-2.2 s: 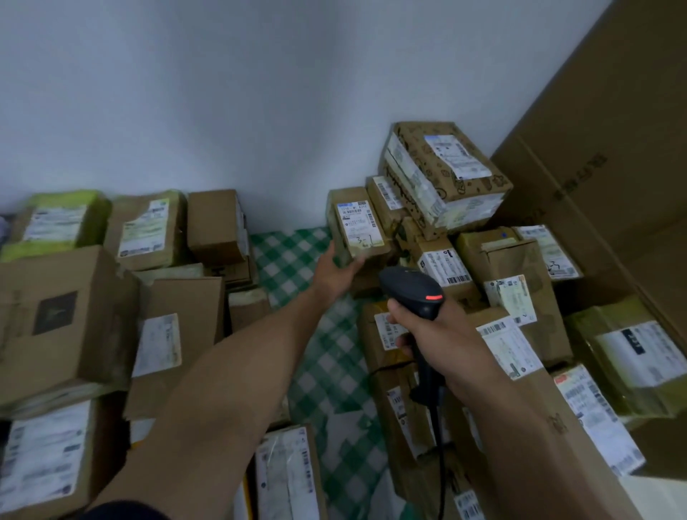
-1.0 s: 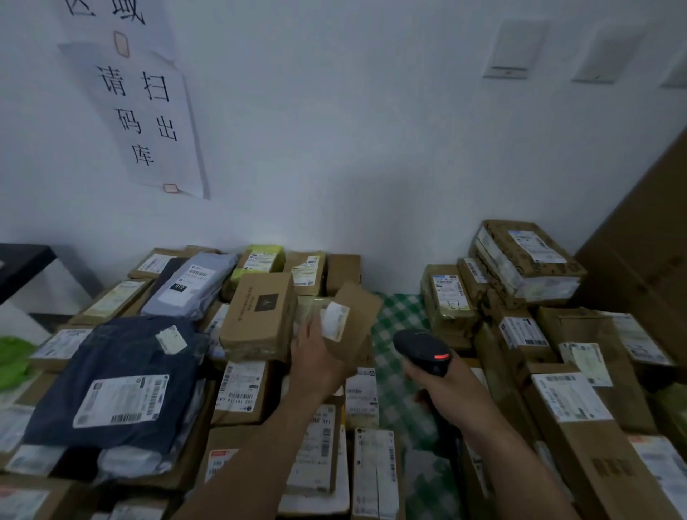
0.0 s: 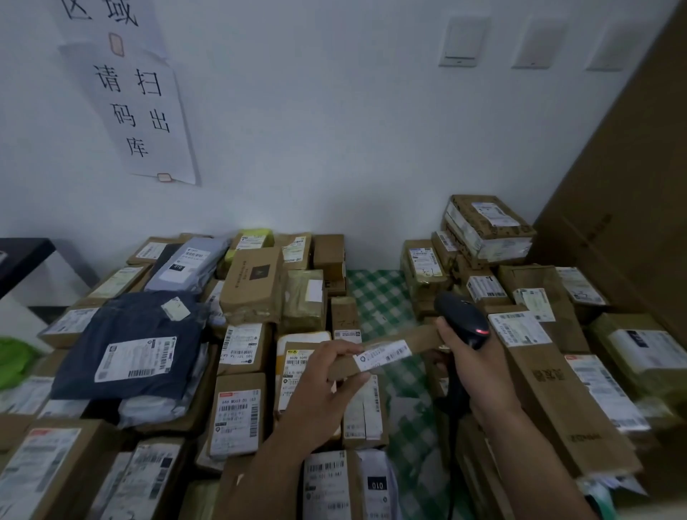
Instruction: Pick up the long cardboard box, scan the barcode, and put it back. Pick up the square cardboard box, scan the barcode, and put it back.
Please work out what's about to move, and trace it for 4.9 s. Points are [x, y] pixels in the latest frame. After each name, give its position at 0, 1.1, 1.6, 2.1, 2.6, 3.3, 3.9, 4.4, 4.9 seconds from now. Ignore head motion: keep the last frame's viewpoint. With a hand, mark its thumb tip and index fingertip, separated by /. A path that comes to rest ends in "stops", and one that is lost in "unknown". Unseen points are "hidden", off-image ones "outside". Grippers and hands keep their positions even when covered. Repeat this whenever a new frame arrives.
black barcode scanner: [463, 319] [440, 349] [425, 354] [419, 351] [433, 332] [469, 274] [454, 273] [401, 291] [399, 296]
flat cardboard box with small label: [386, 352] [364, 315] [375, 305] [374, 303] [387, 296] [422, 254] stops
left hand: [366, 370]/[365, 353] [341, 332]/[313, 300] [351, 323]/[338, 291] [350, 319]/[336, 286] [362, 309]/[346, 282] [420, 267]/[405, 264] [414, 290]/[408, 275] [321, 302]/[322, 294] [358, 319]/[360, 304]
right hand: [439, 318]/[453, 307] [423, 370]/[432, 340] [408, 373]/[422, 337] [404, 372]/[416, 338] [419, 352]/[427, 323] [454, 278]/[465, 270] [440, 281]/[449, 270] [387, 300]/[398, 287] [383, 304]/[394, 291]

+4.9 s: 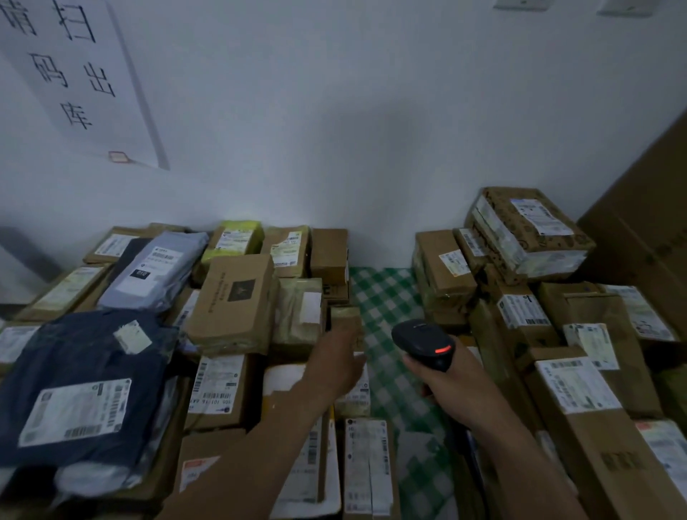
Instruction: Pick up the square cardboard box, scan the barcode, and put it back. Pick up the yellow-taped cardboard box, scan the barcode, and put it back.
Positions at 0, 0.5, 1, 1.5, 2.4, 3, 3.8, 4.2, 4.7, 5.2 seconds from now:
black barcode scanner: [423, 343] [474, 423] [487, 477] [506, 484] [591, 465] [536, 486] [525, 462] [557, 413] [551, 401] [545, 418]
small square box with white label: [368, 466] [368, 466] [376, 449] [385, 448] [443, 413] [415, 380] [417, 365] [446, 340] [473, 348] [477, 354]
left hand: [365, 356]/[368, 335] [407, 410]/[405, 385] [400, 472]/[369, 417] [413, 472]/[366, 432] [463, 446]/[408, 379] [418, 384]/[424, 331] [416, 370]/[408, 321] [449, 344]/[426, 327] [492, 382]/[470, 346] [439, 415]/[425, 391]
right hand: [403, 355]/[416, 334] [452, 438]/[458, 420] [465, 493]/[468, 460] [487, 506]/[486, 467] [550, 481]/[586, 447] [511, 517]/[531, 462] [506, 494]/[512, 438] [532, 427]/[551, 399] [529, 412]/[546, 392] [522, 432]/[530, 412]

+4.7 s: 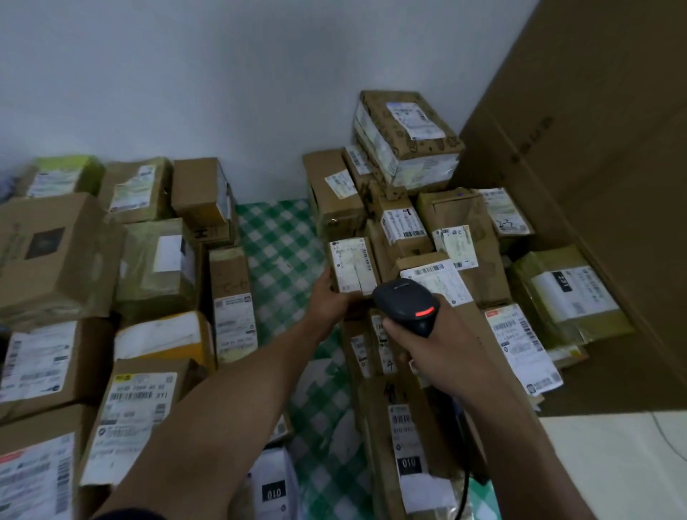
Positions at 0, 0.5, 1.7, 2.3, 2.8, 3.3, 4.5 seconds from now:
black barcode scanner: [406, 305] [392, 322] [370, 378] [360, 370] [370, 402] [371, 401] [431, 327]
taped square box marked 4-3: [279, 429] [279, 429] [302, 397] [303, 439] [266, 409] [278, 400] [377, 251]
left hand: [371, 297]/[351, 266] [319, 338]/[306, 318] [323, 416]/[290, 358] [318, 403]/[252, 346] [291, 367]/[205, 310] [291, 360]/[219, 298] [369, 256]/[354, 240]
right hand: [383, 319]/[405, 296] [369, 340]/[381, 319] [352, 401]/[361, 367] [338, 401]/[352, 358] [345, 423]/[352, 395] [347, 433]/[353, 383] [406, 341]/[416, 318]

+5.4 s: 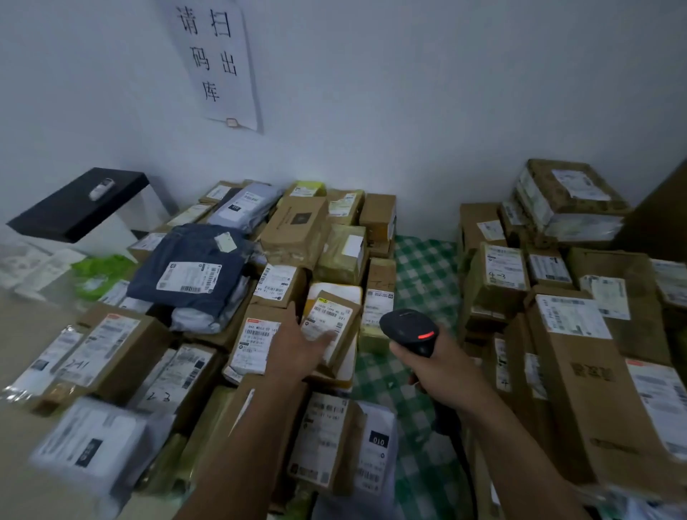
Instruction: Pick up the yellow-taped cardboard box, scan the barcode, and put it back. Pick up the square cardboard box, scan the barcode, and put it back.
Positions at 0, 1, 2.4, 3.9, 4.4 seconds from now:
black barcode scanner: [409, 330] [442, 279] [479, 232] [489, 244] [455, 274]
cardboard box with yellow-cornered label: [328, 327] [393, 288] [401, 241] [491, 203] [491, 203]
long yellow-taped box marked 4-2: [378, 302] [378, 302] [378, 302] [378, 302] [398, 267]
left hand: [338, 330]/[296, 308] [399, 314]/[353, 268] [410, 257]/[382, 230] [426, 270]/[417, 263] [400, 315]/[384, 290]
right hand: [388, 340]/[402, 323] [421, 291]/[437, 266] [455, 239]/[462, 227] [473, 243]/[482, 241] [436, 276]/[443, 271]

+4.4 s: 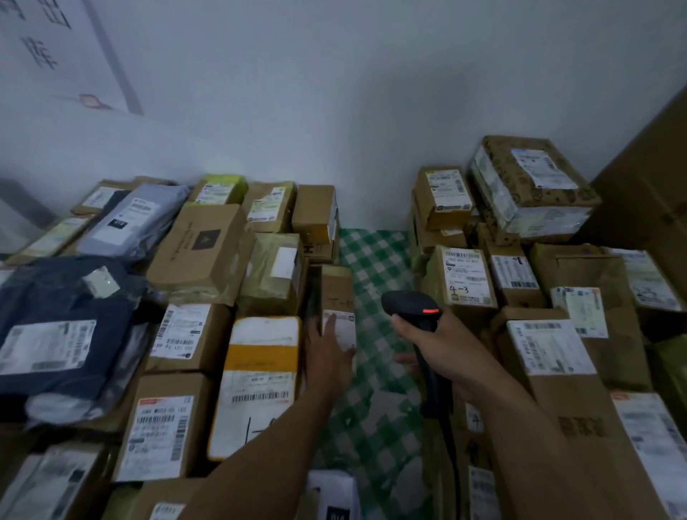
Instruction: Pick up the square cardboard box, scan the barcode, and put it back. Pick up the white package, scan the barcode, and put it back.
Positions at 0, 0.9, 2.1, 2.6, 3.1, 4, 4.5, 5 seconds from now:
black barcode scanner: [412, 309] [410, 350] [393, 424] [427, 419] [489, 450] [405, 481] [358, 518] [381, 495]
long yellow-taped box marked 4-2: [338, 316] [344, 304] [307, 280] [329, 302] [396, 412] [407, 454] stops
left hand: [352, 343]/[330, 313] [350, 365]/[312, 320] [342, 348]/[267, 289] [350, 374]/[298, 312] [399, 460]/[406, 424] [340, 515]/[335, 473] outside/[269, 489] outside/[298, 488]
right hand: [389, 316]/[397, 304] [386, 363]/[402, 334] [361, 447]/[370, 401] [394, 436]/[405, 400] [460, 459]/[466, 439] [377, 504]/[386, 463] outside/[343, 499] outside/[362, 467]

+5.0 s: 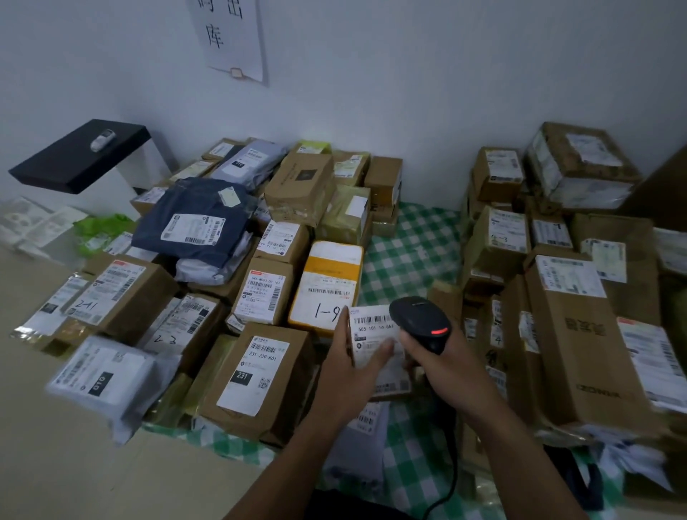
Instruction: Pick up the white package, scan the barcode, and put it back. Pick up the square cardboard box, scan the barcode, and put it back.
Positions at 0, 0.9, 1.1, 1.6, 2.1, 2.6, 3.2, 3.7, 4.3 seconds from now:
black barcode scanner: [421, 322] [443, 288] [437, 289] [460, 290] [524, 306] [509, 310] [426, 306] [431, 303] [429, 291]
small brown box with barcode label: [378, 350] [383, 253] [379, 251] [396, 248] [477, 275] [490, 267] [466, 277] stops
white package with orange tape marked 1-9: [326, 285] [326, 285] [326, 285] [326, 285] [326, 285] [326, 285] [334, 283] [363, 288] [385, 292]
left hand: [389, 343]/[366, 307] [385, 286]/[348, 242] [382, 286]/[346, 241] [389, 283]/[354, 241] [457, 305]/[460, 291] [468, 307]/[466, 292] [344, 312]/[320, 270] [368, 312]/[334, 277] [376, 312]/[366, 287]
right hand: [400, 332]/[409, 309] [421, 302]/[435, 276] [415, 301]/[432, 276] [439, 299]/[453, 279] [496, 304]/[511, 294] [485, 309]/[500, 299] [405, 313]/[421, 296] [410, 308]/[425, 293] [409, 297]/[418, 282]

